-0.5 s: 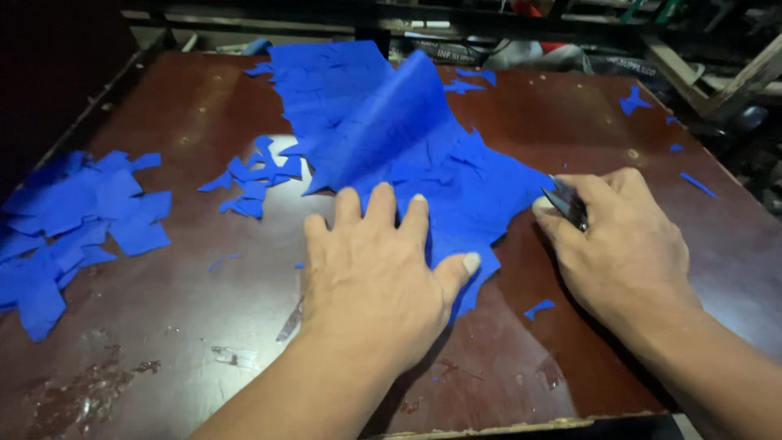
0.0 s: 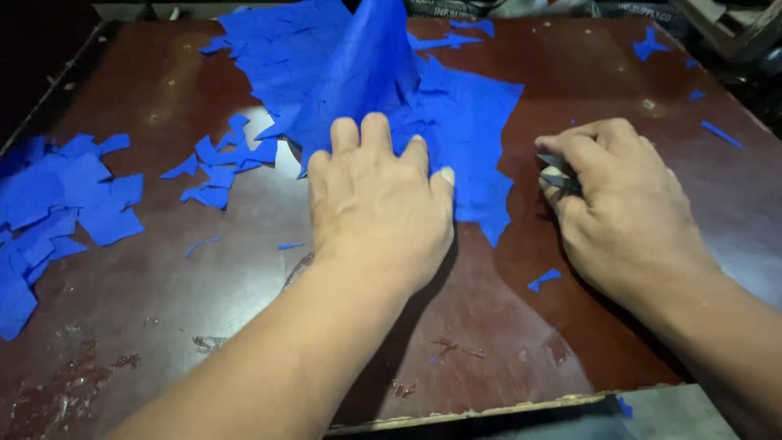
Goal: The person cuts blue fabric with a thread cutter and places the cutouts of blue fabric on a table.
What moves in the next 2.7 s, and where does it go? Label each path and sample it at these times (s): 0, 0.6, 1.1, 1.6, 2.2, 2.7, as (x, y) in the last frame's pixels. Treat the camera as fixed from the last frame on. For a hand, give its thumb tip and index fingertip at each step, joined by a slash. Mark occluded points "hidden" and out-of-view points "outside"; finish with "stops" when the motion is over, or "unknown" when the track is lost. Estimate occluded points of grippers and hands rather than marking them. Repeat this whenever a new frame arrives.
large blue fabric sheet: (409, 116) (399, 100) (414, 86) (434, 86) (447, 95) (436, 87)
black thread cutter: (561, 176) (520, 165) (558, 116) (578, 177) (574, 170) (566, 207)
left hand: (448, 172)/(413, 165) (454, 172)/(412, 159) (484, 158)/(466, 187) (480, 109)/(446, 136) (497, 83)/(476, 121) (462, 109)/(424, 139)
right hand: (557, 182)/(541, 143) (496, 170)/(510, 154) (515, 117)/(521, 111) (531, 137)/(531, 134) (518, 128)/(560, 126) (551, 135)/(507, 148)

